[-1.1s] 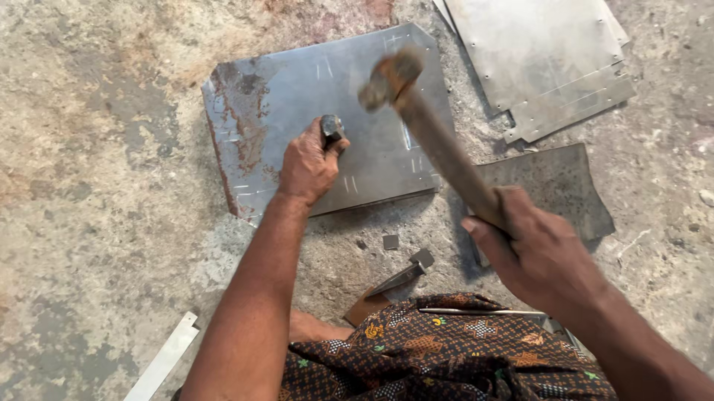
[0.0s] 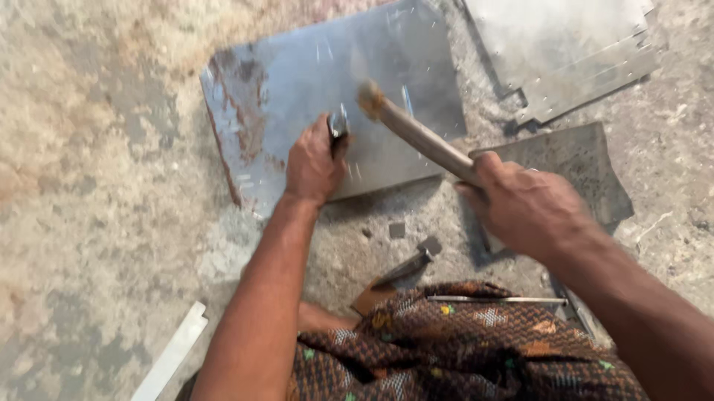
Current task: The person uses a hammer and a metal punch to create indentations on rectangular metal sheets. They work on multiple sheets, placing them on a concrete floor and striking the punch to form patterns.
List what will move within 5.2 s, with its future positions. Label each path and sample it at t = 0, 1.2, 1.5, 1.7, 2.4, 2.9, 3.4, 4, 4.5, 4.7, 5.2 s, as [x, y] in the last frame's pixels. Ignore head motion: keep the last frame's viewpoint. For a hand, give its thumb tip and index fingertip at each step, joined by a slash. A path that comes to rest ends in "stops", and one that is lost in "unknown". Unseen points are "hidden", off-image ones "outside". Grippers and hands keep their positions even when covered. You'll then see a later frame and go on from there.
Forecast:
wooden-handled ball-peen hammer: [424, 139] [465, 116] [406, 146] [423, 118] [410, 164] [474, 136] [459, 137] [426, 109] [458, 141] [450, 133] [420, 106]
steel chisel punch: [337, 129] [338, 125] [343, 133] [342, 126] [343, 144] [311, 108] [323, 101] [339, 94] [323, 98] [327, 102] [340, 109]
left hand: [346, 135]/[331, 111] [356, 136]/[345, 129] [358, 132]/[348, 125] [356, 138]/[342, 126] [355, 146]/[346, 125] [324, 115]/[316, 99] [334, 108]/[332, 94] [349, 103]/[337, 85] [335, 104]/[330, 91] [340, 109]/[334, 96] [350, 118]/[340, 100]
right hand: [462, 192]/[483, 192] [498, 201]/[526, 193] [465, 195]/[487, 200] [477, 193]/[506, 186] [457, 200]/[484, 200] [482, 212]/[492, 208] [476, 214]/[487, 201] [448, 180]/[466, 186] [479, 210]/[499, 206] [477, 206]/[494, 193] [459, 178]/[486, 174]

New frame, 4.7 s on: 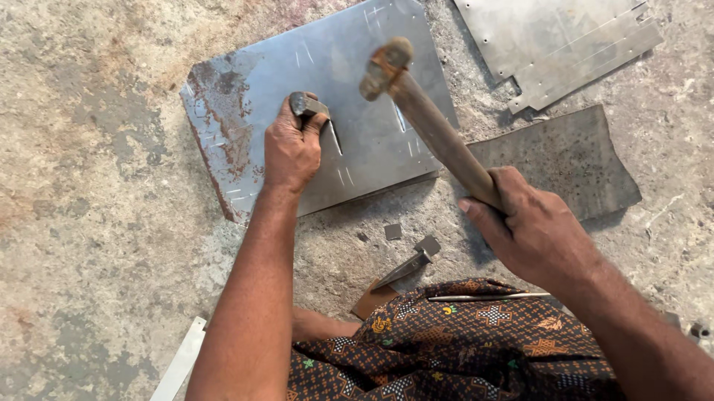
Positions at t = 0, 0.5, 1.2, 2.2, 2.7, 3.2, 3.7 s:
wooden-handled ball-peen hammer: [434, 131] [399, 107] [380, 127] [409, 144] [427, 130] [417, 170] [404, 170]
steel chisel punch: [309, 107] [323, 113] [322, 121] [313, 140] [297, 211] [194, 118] [258, 106]
rust-edged blue-grey metal sheet: [316, 110] [316, 110] [316, 110] [316, 110] [316, 110] [308, 86] [313, 67]
left hand: [323, 113]/[316, 100] [334, 121]/[322, 104] [334, 129]/[322, 117] [325, 149]/[319, 139] [286, 197]/[303, 206] [183, 110]/[202, 106] [266, 103]/[246, 93]
right hand: [466, 205]/[485, 190] [445, 178]/[473, 171] [435, 196]/[457, 189] [444, 211]/[465, 207] [455, 188]/[476, 172] [452, 213]/[474, 199] [441, 218]/[465, 207]

